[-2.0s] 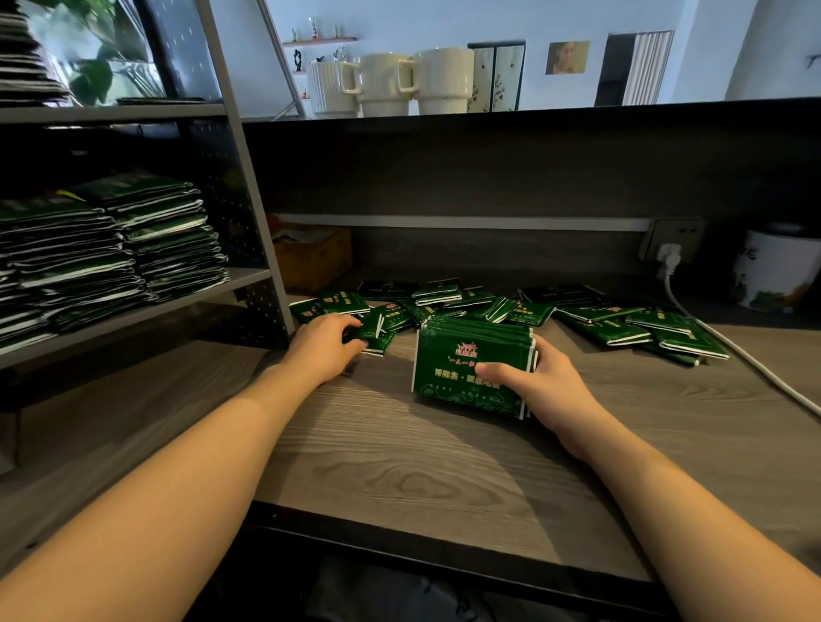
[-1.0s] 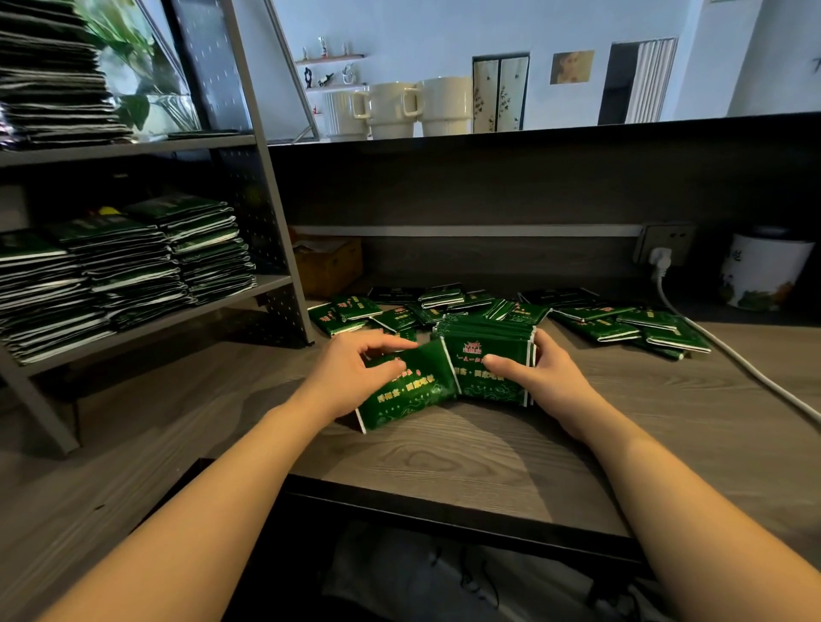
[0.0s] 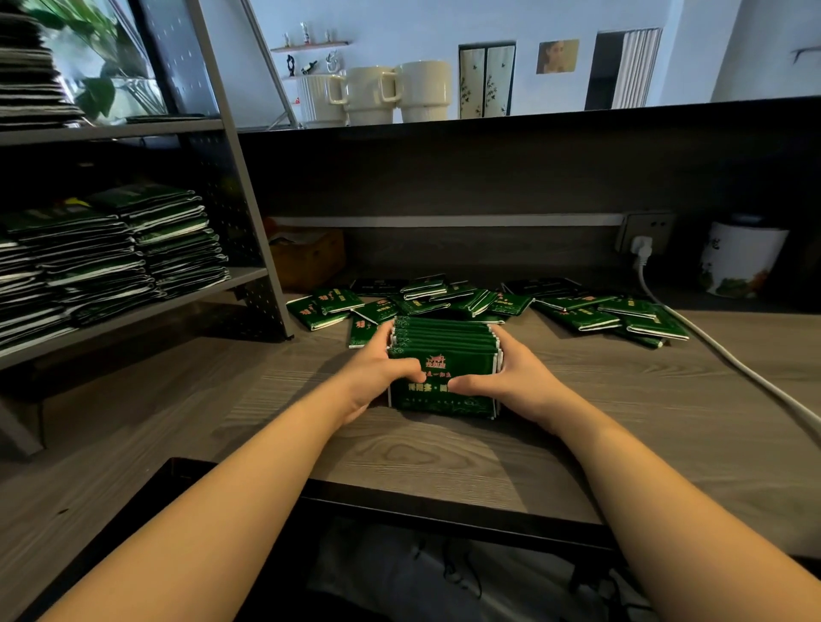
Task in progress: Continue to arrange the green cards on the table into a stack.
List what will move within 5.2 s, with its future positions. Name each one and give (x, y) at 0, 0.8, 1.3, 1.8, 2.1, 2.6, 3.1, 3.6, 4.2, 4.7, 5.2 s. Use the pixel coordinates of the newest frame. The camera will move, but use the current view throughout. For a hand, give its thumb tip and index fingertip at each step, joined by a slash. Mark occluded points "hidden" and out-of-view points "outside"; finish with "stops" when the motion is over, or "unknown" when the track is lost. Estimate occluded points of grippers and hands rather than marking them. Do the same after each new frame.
stack of green cards: (443, 369) (500, 342) (484, 343) (459, 327) (432, 335) (440, 345) (443, 346) (443, 348) (436, 340) (455, 354) (448, 348)
small bunch of green cards: (580, 314) (580, 314) (579, 312) (558, 327) (558, 339) (577, 335) (574, 348) (577, 348) (604, 322) (562, 355) (510, 361)
left hand: (429, 382)/(401, 323) (501, 349)/(449, 306) (484, 343)/(425, 304) (462, 331)/(427, 315) (434, 345)/(403, 326) (444, 348)/(390, 318) (446, 349)/(404, 321) (447, 350)/(395, 319) (449, 345)/(397, 324) (472, 353)/(419, 322) (465, 327)/(413, 314)
right hand: (453, 387)/(458, 337) (568, 301)/(596, 291) (599, 325)/(592, 303) (590, 349)/(584, 338) (598, 362)/(599, 350) (609, 353)/(599, 336) (592, 373)/(587, 351) (586, 375)/(575, 345) (632, 324)/(616, 315) (591, 349)/(568, 338) (537, 350)/(521, 338)

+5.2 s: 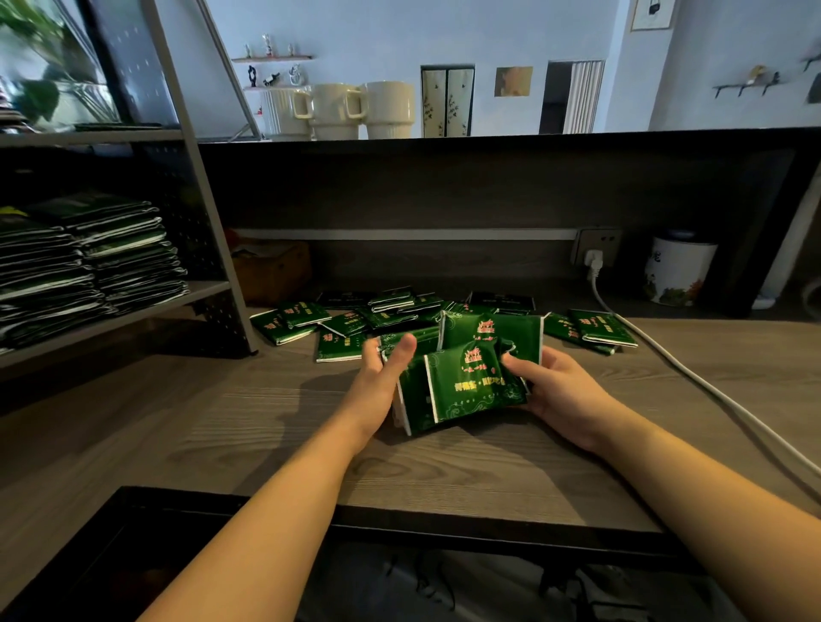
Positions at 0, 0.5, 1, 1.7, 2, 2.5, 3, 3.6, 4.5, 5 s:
stack of green cards: (417, 359) (456, 375) (458, 376) (456, 378) (451, 379) (435, 373) (424, 365) (439, 370) (448, 379) (458, 386)
green card: hidden hidden hidden hidden hidden (513, 360) (508, 361) (545, 305) hidden hidden
left hand: (434, 338)/(381, 326) (448, 394)/(382, 328) (447, 394)/(383, 330) (464, 398)/(390, 332) (449, 400)/(390, 330) (432, 385)/(374, 329) (426, 376)/(364, 327) (443, 386)/(381, 330) (454, 407)/(409, 337) (449, 413)/(423, 344)
right hand: (502, 358)/(487, 347) (519, 343)/(502, 342) (604, 325)/(596, 314) (498, 381)/(508, 363) (486, 385)/(504, 351) (526, 358)/(516, 343) (534, 360)/(538, 355) (576, 307)/(575, 298) (463, 406)/(485, 331) (471, 411)/(486, 333)

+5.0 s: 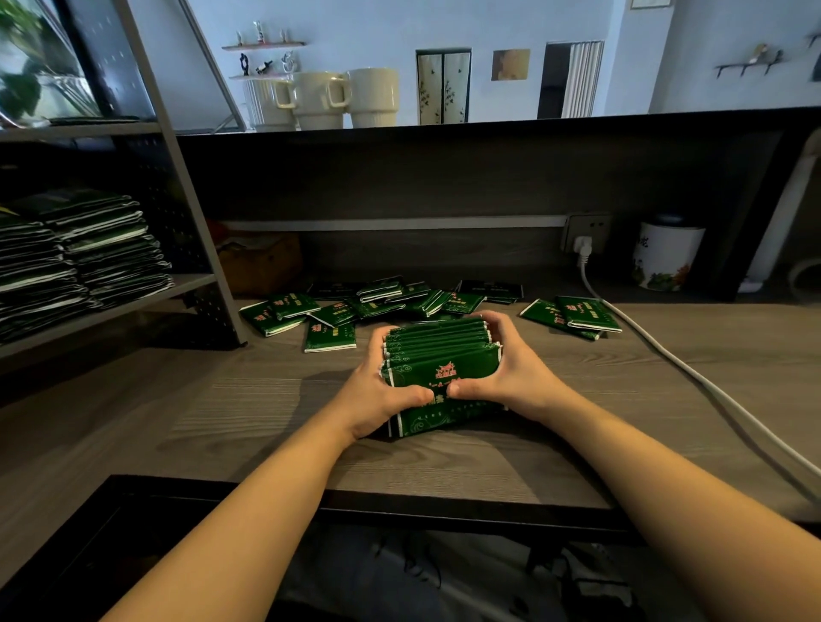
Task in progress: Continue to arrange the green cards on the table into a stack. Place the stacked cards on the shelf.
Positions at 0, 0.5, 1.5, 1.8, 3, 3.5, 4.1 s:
stack of green cards: (441, 373) (440, 357) (460, 349) (459, 357) (313, 345) (317, 231) outside
left hand: (431, 399)/(407, 333) (433, 380)/(414, 341) (457, 323)/(444, 300) (459, 328)/(436, 305) (264, 302)/(313, 324) (273, 195)/(305, 230) outside
right hand: (452, 398)/(469, 321) (453, 362)/(475, 316) (440, 376)/(469, 309) (443, 376)/(473, 312) (301, 324)/(313, 330) (315, 200)/(318, 222) outside

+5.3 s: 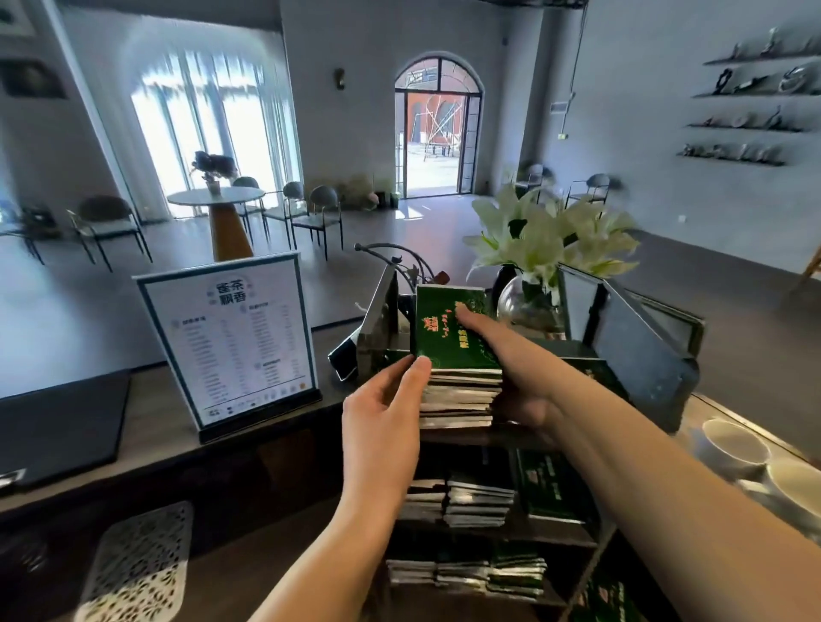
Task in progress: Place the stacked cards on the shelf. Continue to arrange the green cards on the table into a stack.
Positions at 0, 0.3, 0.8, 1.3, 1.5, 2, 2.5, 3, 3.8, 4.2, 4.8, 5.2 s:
stack of green cards: (455, 355) (431, 346) (421, 352) (412, 349) (414, 349) (409, 350) (408, 353) (408, 353) hidden hidden hidden hidden
left hand: (424, 357)/(434, 353) (409, 371)/(409, 357) (409, 390)/(364, 378) (397, 379)/(363, 367) (396, 377)/(362, 365) (394, 379)/(363, 365) (403, 448)/(384, 437) outside/(656, 599) outside outside outside outside
right hand: (451, 310)/(427, 344) (424, 300)/(407, 339) (419, 312)/(423, 341) (427, 311)/(419, 319) (429, 311)/(449, 301) (416, 326)/(434, 312) (461, 365)/(469, 331) outside/(674, 608) outside outside outside outside

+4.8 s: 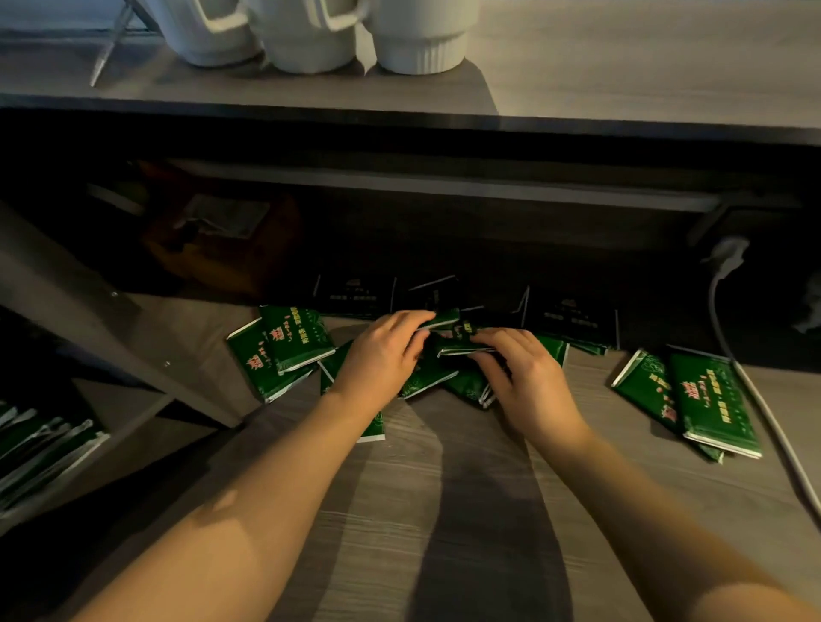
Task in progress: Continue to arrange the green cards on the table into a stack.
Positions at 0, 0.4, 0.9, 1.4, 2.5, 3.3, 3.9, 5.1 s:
stack of green cards: (430, 323) (432, 346) (460, 515) outside (449, 615) outside (559, 552) (511, 532)
green card: (462, 346) (519, 347) (519, 471) (541, 531) (515, 586) hidden hidden hidden
small bunch of green cards: (693, 400) (693, 400) (693, 400) (693, 400) (693, 400) (693, 400) (673, 394) (644, 444)
left hand: (423, 330)/(428, 307) (385, 304)/(394, 295) (476, 389)/(470, 398) (468, 552)/(457, 470) (436, 512)/(437, 491) (455, 543)/(467, 533) (527, 484)/(496, 417) (485, 468)/(447, 414)
right hand: (480, 352)/(477, 336) (569, 336)/(551, 336) (570, 434)/(564, 425) (586, 501)/(582, 484) (532, 532)/(548, 515) (508, 546)/(534, 481) (658, 462)/(709, 418) (707, 524)/(695, 526)

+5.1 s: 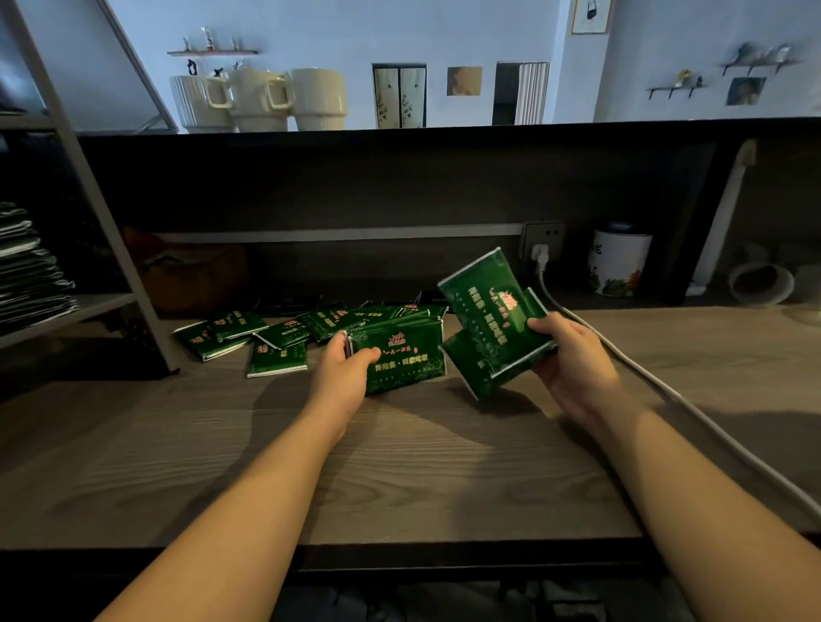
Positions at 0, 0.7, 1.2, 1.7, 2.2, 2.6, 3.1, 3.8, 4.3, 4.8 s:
stack of green cards: (396, 351) (417, 365) (403, 357) (404, 370) (425, 372) (440, 376) (465, 367) (474, 354) (488, 347) (474, 360)
small bunch of green cards: (494, 321) (461, 391) (508, 358) (457, 358) hidden hidden hidden hidden hidden hidden
green card: hidden hidden hidden hidden hidden hidden (368, 319) (379, 318) (399, 338) (395, 382)
left hand: (381, 341)/(356, 330) (428, 361)/(400, 336) (391, 346)/(350, 321) (405, 371)/(379, 329) (422, 381)/(409, 345) (413, 385)/(408, 350) (387, 342)/(388, 325) (388, 329)/(384, 312) (396, 332)/(403, 323) (397, 392)/(386, 354)
right hand: (525, 326)/(516, 324) (478, 358)/(475, 358) (532, 319)/(525, 321) (490, 365)/(490, 346) (456, 385)/(471, 348) (458, 388)/(468, 336) (476, 369)/(483, 342) (482, 354)/(492, 330) (500, 341)/(502, 323) (486, 350)/(486, 329)

